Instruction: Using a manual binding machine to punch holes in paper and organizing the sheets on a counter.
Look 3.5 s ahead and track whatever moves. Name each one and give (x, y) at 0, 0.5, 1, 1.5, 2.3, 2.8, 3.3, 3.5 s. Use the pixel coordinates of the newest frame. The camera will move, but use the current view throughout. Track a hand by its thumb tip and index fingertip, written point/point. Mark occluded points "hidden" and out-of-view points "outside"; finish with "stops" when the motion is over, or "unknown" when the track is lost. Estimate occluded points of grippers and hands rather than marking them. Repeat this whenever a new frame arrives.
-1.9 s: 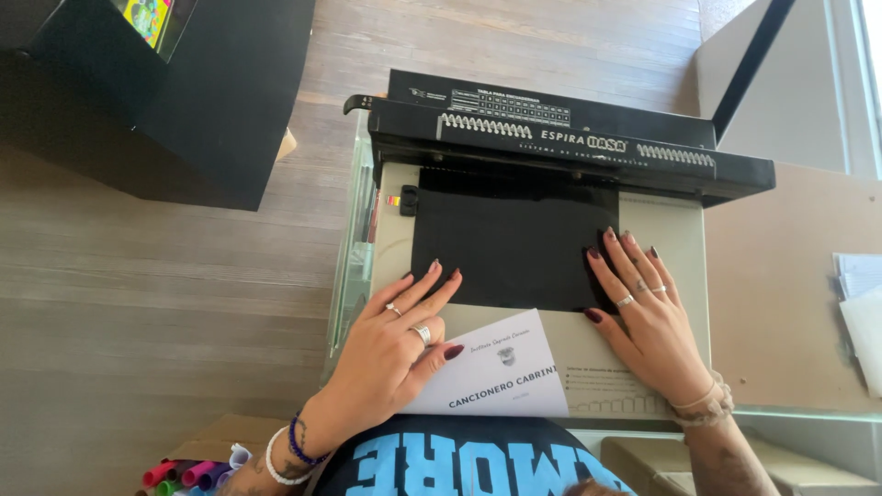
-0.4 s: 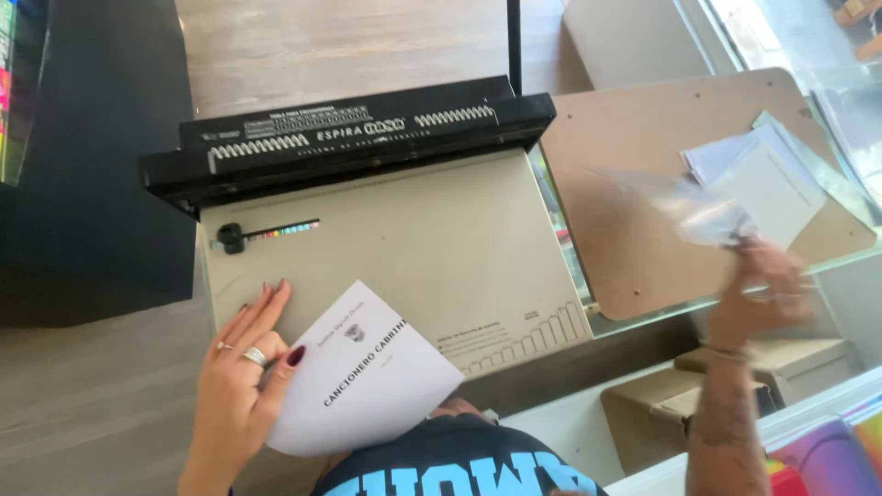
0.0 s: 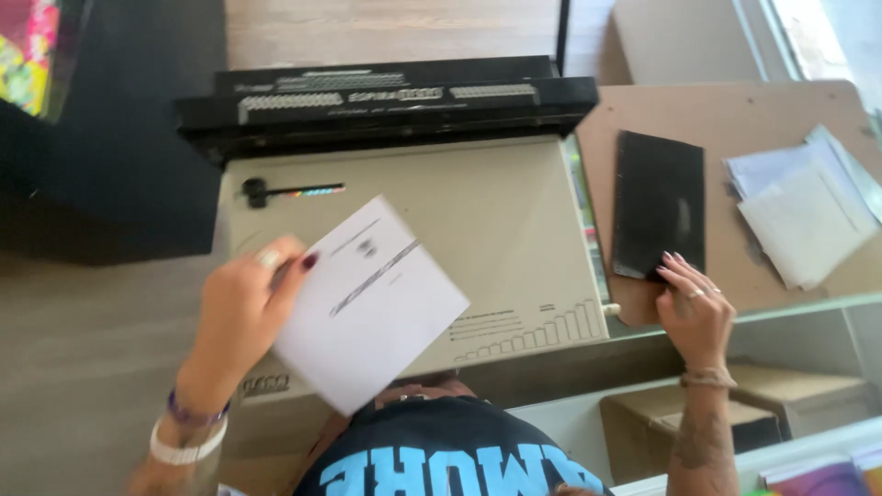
black plastic cover sheet: (659, 207) (639, 219) stops
white printed title page: (367, 303) (379, 254) (375, 217) (359, 210) (362, 206) (360, 201) (357, 208) (355, 210)
black binding machine lever: (564, 34) (564, 34) (564, 34) (564, 34) (564, 34) (564, 34) outside outside
left hand: (304, 262)/(302, 273) (365, 192)/(361, 168) (377, 257)/(354, 193) (382, 253)/(364, 194) (394, 245)/(379, 184) (422, 262)/(372, 171) (421, 257)/(376, 170) (420, 258)/(388, 171)
right hand: (669, 286)/(659, 267) (448, 302)/(426, 242) (431, 261)/(415, 203) (412, 247)/(397, 189) (420, 243)/(410, 185) (550, 70)/outside outside outside

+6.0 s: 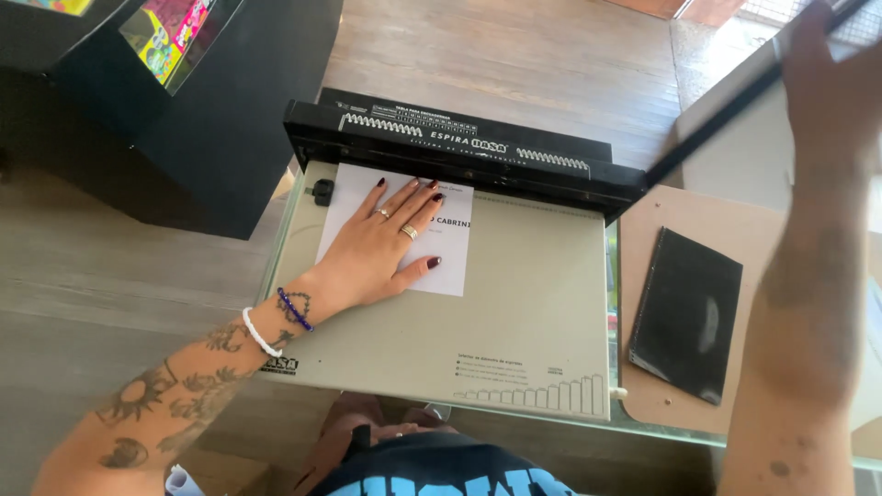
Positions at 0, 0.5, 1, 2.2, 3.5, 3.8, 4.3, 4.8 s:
white printed title page: (397, 226) (401, 249) (411, 318) (731, 371) (684, 321) (685, 320) (689, 327) (689, 327)
cream paper sheet: (832, 364) (832, 364) (832, 364) (832, 364) (851, 349) (845, 346) outside (604, 300)
left hand: (433, 261)/(438, 201) (445, 295)/(442, 217) (419, 414)/(454, 297) (810, 471)/(716, 408) (599, 343)/(636, 325) (611, 345)/(646, 327) (687, 349)/(722, 275) (535, 268)/(542, 216)

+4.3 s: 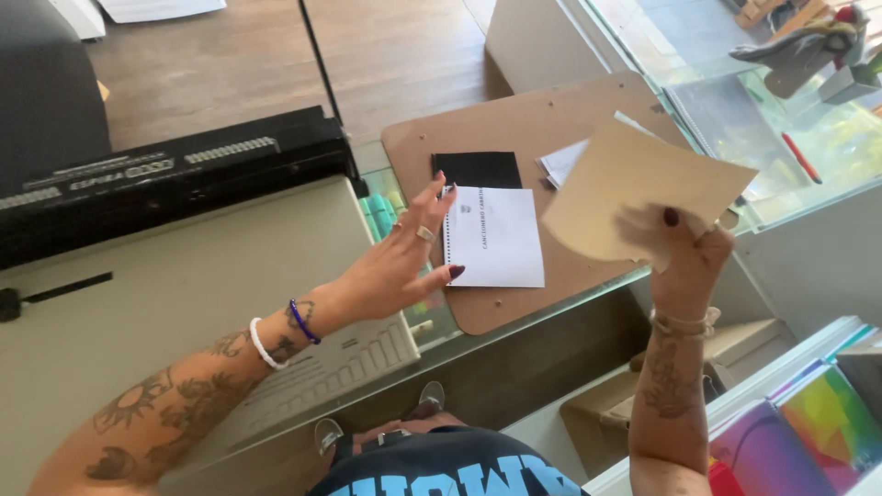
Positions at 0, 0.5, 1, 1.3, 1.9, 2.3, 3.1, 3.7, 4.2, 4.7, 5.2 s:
black binding machine lever: (320, 62) (320, 62) (320, 62) (320, 62) (320, 62) (320, 62) (320, 62) (320, 62) (334, 6) outside (435, 302)
cream paper sheet: (645, 196) (367, 267) (176, 307) (167, 294) (161, 290) (161, 288) (158, 286) (155, 287) (166, 298) (165, 296) (154, 293)
left hand: (458, 271)/(453, 190) (278, 275)/(273, 219) (146, 328)/(102, 272) (202, 346)/(183, 285) (205, 328)/(145, 263) (194, 305)/(119, 255) (215, 338)/(157, 269) (210, 332)/(150, 267) (220, 339)/(146, 271) (219, 334)/(145, 263) (202, 340)/(139, 267)
right hand: (666, 222)/(671, 238) (417, 265)/(425, 237) (267, 364)/(231, 313) (247, 362)/(216, 307) (225, 313)/(201, 258) (241, 346)/(198, 257) (225, 340)/(190, 248) (248, 80)/outside outside outside (472, 388)/(497, 363)

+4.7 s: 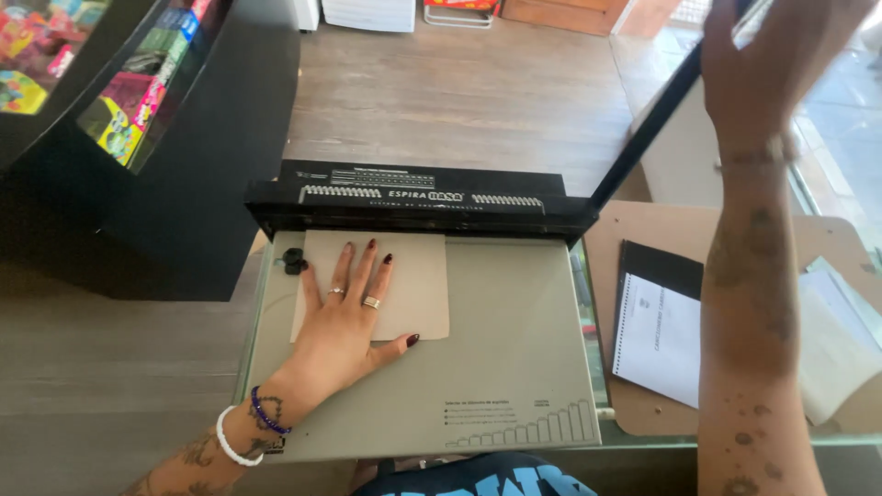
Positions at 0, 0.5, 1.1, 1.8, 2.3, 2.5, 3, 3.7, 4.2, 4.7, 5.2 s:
black binding machine lever: (666, 105) (654, 398) (754, 273) (585, 130) (583, 152) stops
cream paper sheet: (373, 285) (368, 280) (371, 281) (371, 286) (372, 276) (479, 298) (710, 403) (674, 334) (669, 338) stops
cream paper sheet: (831, 351) (831, 351) (831, 351) (831, 351) (831, 351) (831, 351) (831, 351) (831, 351) (831, 351) (816, 343) (849, 336)
left hand: (412, 338)/(387, 259) (399, 338)/(381, 260) (367, 323)/(401, 292) (357, 327)/(403, 298) (334, 336)/(392, 288) (421, 361)/(495, 315) outside/(666, 493) outside/(582, 475) (523, 485)/(567, 441) (503, 478)/(544, 436) (489, 475)/(532, 432)
right hand: outside/(771, 11) outside (722, 234)/(786, 268) (579, 123)/(593, 99) (617, 206)/(625, 183) (605, 402)/(604, 348) (735, 415)/(723, 396) (698, 322)/(709, 309) (769, 345)/(807, 332) (752, 348)/(791, 343) (847, 373)/(841, 362)

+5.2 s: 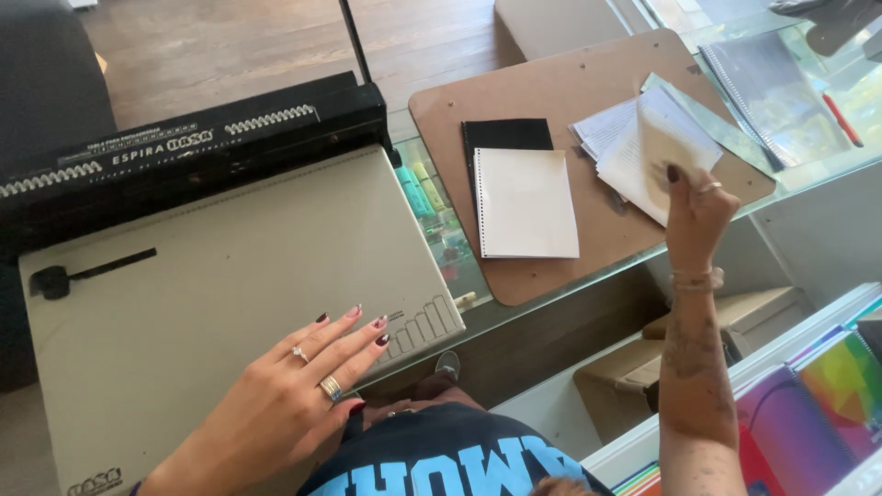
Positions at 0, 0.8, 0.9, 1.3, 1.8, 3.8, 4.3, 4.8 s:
cream paper sheet: (664, 138) (282, 281) (275, 289) (199, 274) (171, 261) (166, 270) stops
left hand: (356, 405)/(383, 348) (276, 341)/(279, 287) (276, 338)/(284, 282) (207, 312)/(228, 263) (160, 301)/(170, 261) (280, 306)/(218, 242) (276, 306)/(216, 242) (272, 301)/(211, 237)
right hand: (672, 174)/(666, 165) (352, 250)/(348, 186) (331, 259)/(331, 172) (323, 297)/(288, 237) (285, 244)/(256, 238) unknown

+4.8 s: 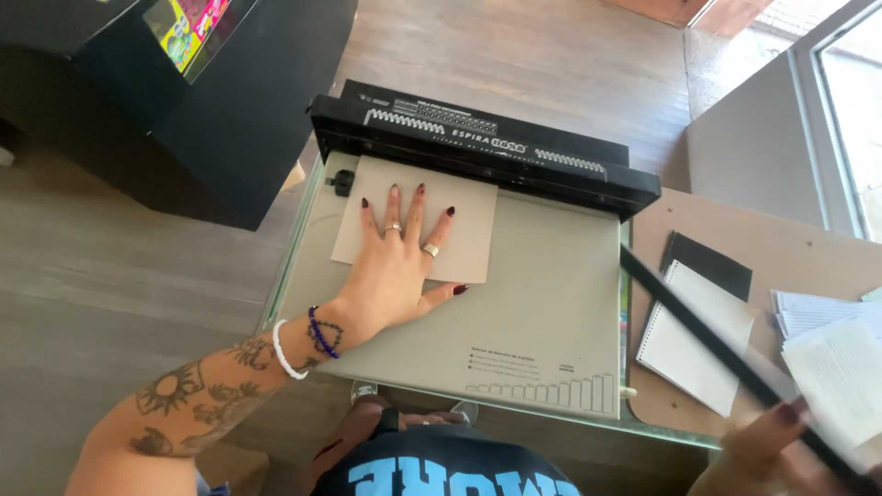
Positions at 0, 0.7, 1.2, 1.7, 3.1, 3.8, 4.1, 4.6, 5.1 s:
black binding machine lever: hidden (757, 335) (724, 69) (671, 72) (652, 154) stops
cream paper sheet: (418, 219) (419, 223) (415, 228) (421, 233) (769, 329) (698, 333) (689, 331) (717, 342) (807, 348)
cream paper sheet with printed text: (841, 382) (841, 382) (841, 382) (841, 382) (841, 382) (841, 382) (841, 382) (860, 367) (752, 372)
left hand: (460, 288)/(450, 213) (455, 293)/(451, 218) (445, 289)/(447, 221) (375, 270)/(422, 233) (633, 461)/(648, 461) (609, 344)/(640, 340) (607, 338)/(633, 333) (629, 346)/(667, 344) (642, 370)/(711, 367)

